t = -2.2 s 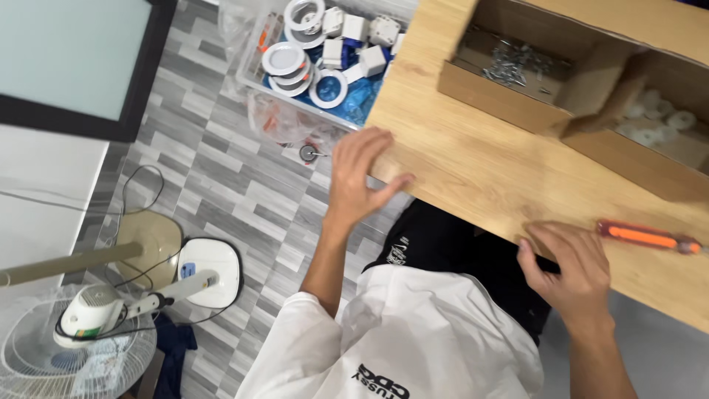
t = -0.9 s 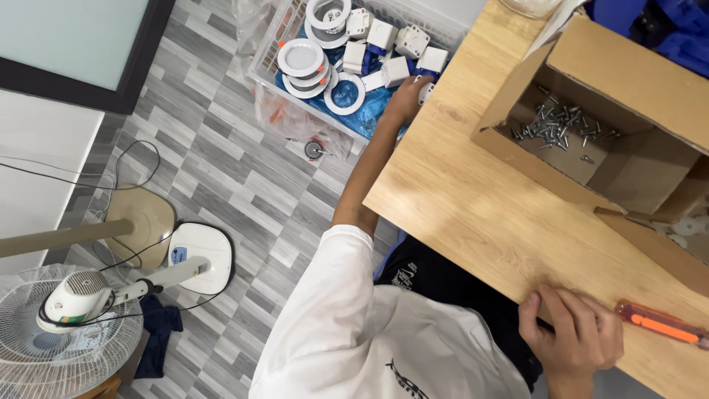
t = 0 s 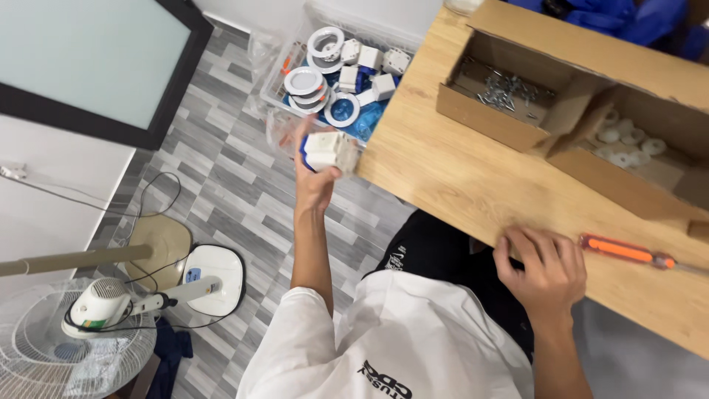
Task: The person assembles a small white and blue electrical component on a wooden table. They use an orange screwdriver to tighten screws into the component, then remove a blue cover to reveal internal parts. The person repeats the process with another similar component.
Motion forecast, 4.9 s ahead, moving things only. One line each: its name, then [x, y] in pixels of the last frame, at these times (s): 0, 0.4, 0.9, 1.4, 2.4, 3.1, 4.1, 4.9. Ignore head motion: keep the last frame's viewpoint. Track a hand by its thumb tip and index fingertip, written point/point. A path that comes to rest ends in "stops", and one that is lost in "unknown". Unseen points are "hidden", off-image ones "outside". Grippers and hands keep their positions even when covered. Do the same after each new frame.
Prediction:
white and blue electrical socket: [329, 152] [487, 220] [534, 242] [536, 238] [544, 247] [539, 242] [542, 248] [537, 242]
white plastic threaded cap: hidden [499, 222] [545, 244] [548, 241] hidden [554, 242] hidden hidden
left hand: [336, 174]/[313, 115] [495, 261]/[502, 206] [542, 273]/[559, 229] [553, 255]/[559, 237] [551, 252]/[570, 258] [558, 256]/[571, 245] [552, 250]/[578, 253] [560, 266]/[576, 249]
right hand: [515, 230]/[508, 234] [515, 255]/[543, 234] [521, 254]/[559, 229] [523, 249]/[559, 229] [522, 246]/[561, 229] [521, 247]/[558, 229] stops

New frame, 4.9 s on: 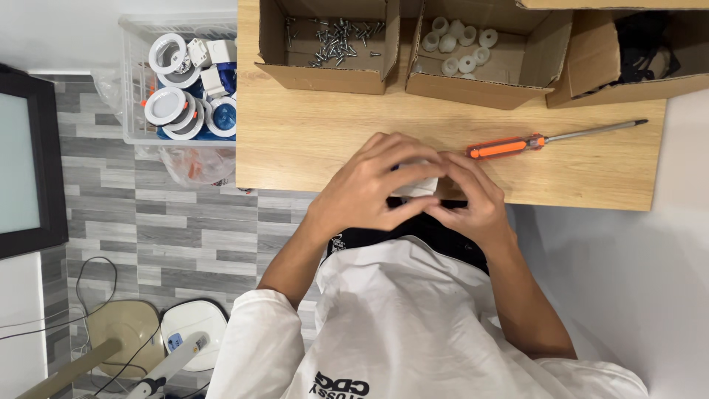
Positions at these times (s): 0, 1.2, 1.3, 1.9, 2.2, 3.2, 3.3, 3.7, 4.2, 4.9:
white plastic threaded cap: hidden hidden hidden hidden [425, 176] [423, 177] [422, 177] [421, 177] [428, 166] [435, 153]
left hand: [439, 198]/[445, 175] [447, 199]/[446, 169] [434, 190]/[442, 177] [431, 184]/[446, 183] [443, 190]/[442, 166] [436, 185]/[442, 178] [440, 189]/[444, 172] [444, 194]/[434, 169] [436, 179]/[436, 169] [435, 167]/[442, 151]

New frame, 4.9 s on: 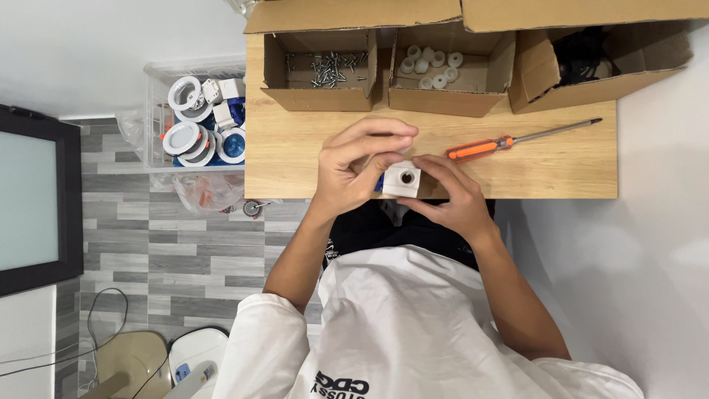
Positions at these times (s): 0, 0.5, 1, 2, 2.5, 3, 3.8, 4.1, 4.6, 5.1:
white and blue electrical socket: [399, 180] [398, 178] [402, 164] [382, 145] [397, 147] stops
orange screwdriver: [516, 140] [516, 140] [516, 140] [571, 186] [540, 178] [521, 188] [518, 187] [517, 187] [508, 198] [506, 196]
white plastic threaded cap: [407, 144] [447, 58] hidden hidden hidden hidden hidden hidden hidden hidden
left hand: [408, 156]/[411, 142] [434, 66]/[444, 66] [434, 183]/[423, 185] [386, 172]/[389, 118] [417, 167]/[396, 129] [417, 169]/[396, 132] [419, 168]/[396, 132] [418, 167]/[396, 132] stops
right hand: [403, 195]/[415, 162] [401, 199]/[418, 159] [456, 176]/[451, 152] [559, 185]/[590, 165] [601, 171]/[609, 163] [575, 180]/[581, 173] [569, 175]/[573, 174] [567, 176]/[572, 174] [549, 190]/[544, 190] [552, 186]/[534, 178]

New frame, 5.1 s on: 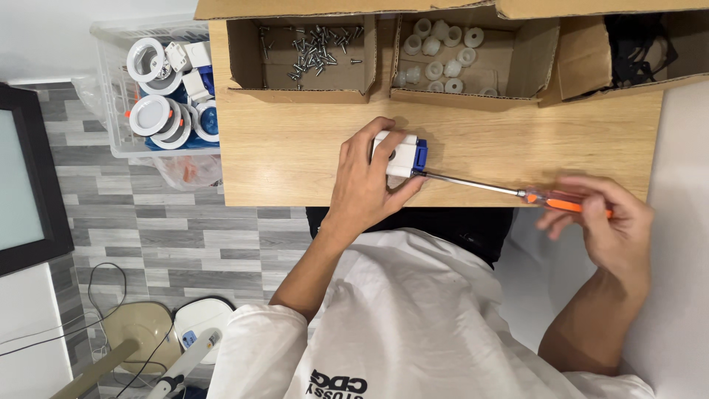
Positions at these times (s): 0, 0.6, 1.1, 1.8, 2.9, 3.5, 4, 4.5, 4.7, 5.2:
right hand: [585, 197]/[561, 182] [574, 187]/[555, 186] [574, 196]/[558, 182] [564, 196]/[560, 195] [570, 186]/[552, 186] [548, 214]/[572, 189] [558, 210]/[571, 199] [557, 208]/[569, 191] [552, 211]/[574, 181] [555, 213]/[578, 194]

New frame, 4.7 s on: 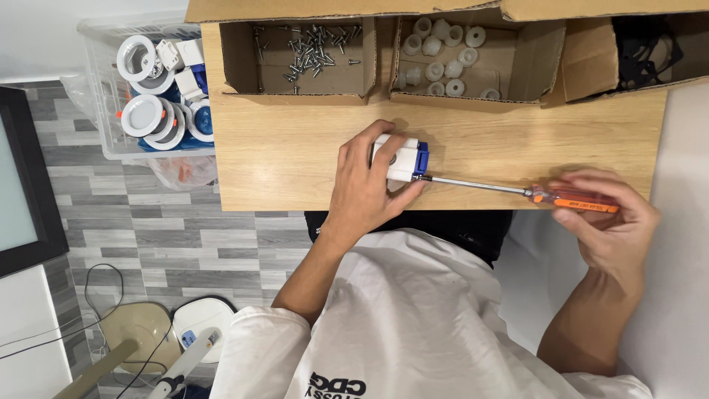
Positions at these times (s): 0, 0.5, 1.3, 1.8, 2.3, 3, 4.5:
orange screwdriver: [527, 193] [528, 194] [525, 197] [526, 197] [533, 199] [539, 213] [552, 197]
small metal screw: hidden hidden [419, 176] [418, 176] [420, 176] [431, 207] [330, 83]
left hand: [425, 179]/[403, 136] [424, 178]/[402, 135] [423, 178]/[402, 136] [422, 178]/[402, 136] [425, 179]/[402, 137] [428, 211]/[430, 208] [424, 185]/[402, 123]
right hand: [554, 212]/[576, 181] [556, 214]/[579, 195] [576, 188]/[563, 188] [581, 203]/[565, 186] [566, 217]/[583, 203] [580, 228]/[593, 214] [613, 217]/[614, 200]

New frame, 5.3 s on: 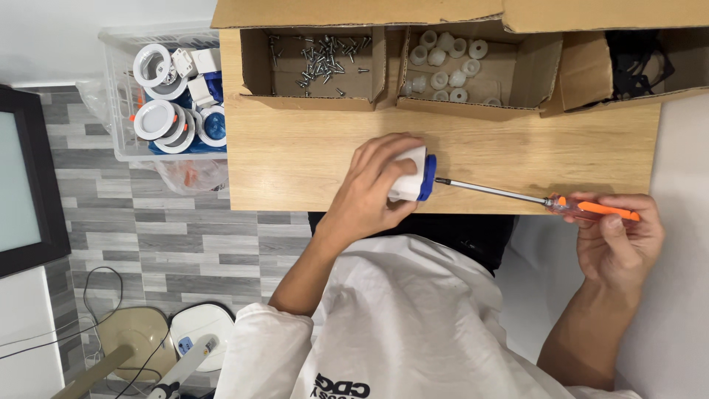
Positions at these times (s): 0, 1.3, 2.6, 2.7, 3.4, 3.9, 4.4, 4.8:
orange screwdriver: [545, 202] [532, 205] [527, 209] [527, 207] [524, 212] [526, 210] [525, 211] [526, 216]
left hand: [423, 194]/[413, 173] [424, 191]/[431, 169] stops
right hand: [609, 215]/[606, 203] [597, 211]/[592, 202] [557, 231]/[577, 218] [561, 229]/[578, 207] [578, 211]/[563, 199] [571, 228]/[579, 206] [566, 228]/[579, 212] [570, 219]/[569, 209]

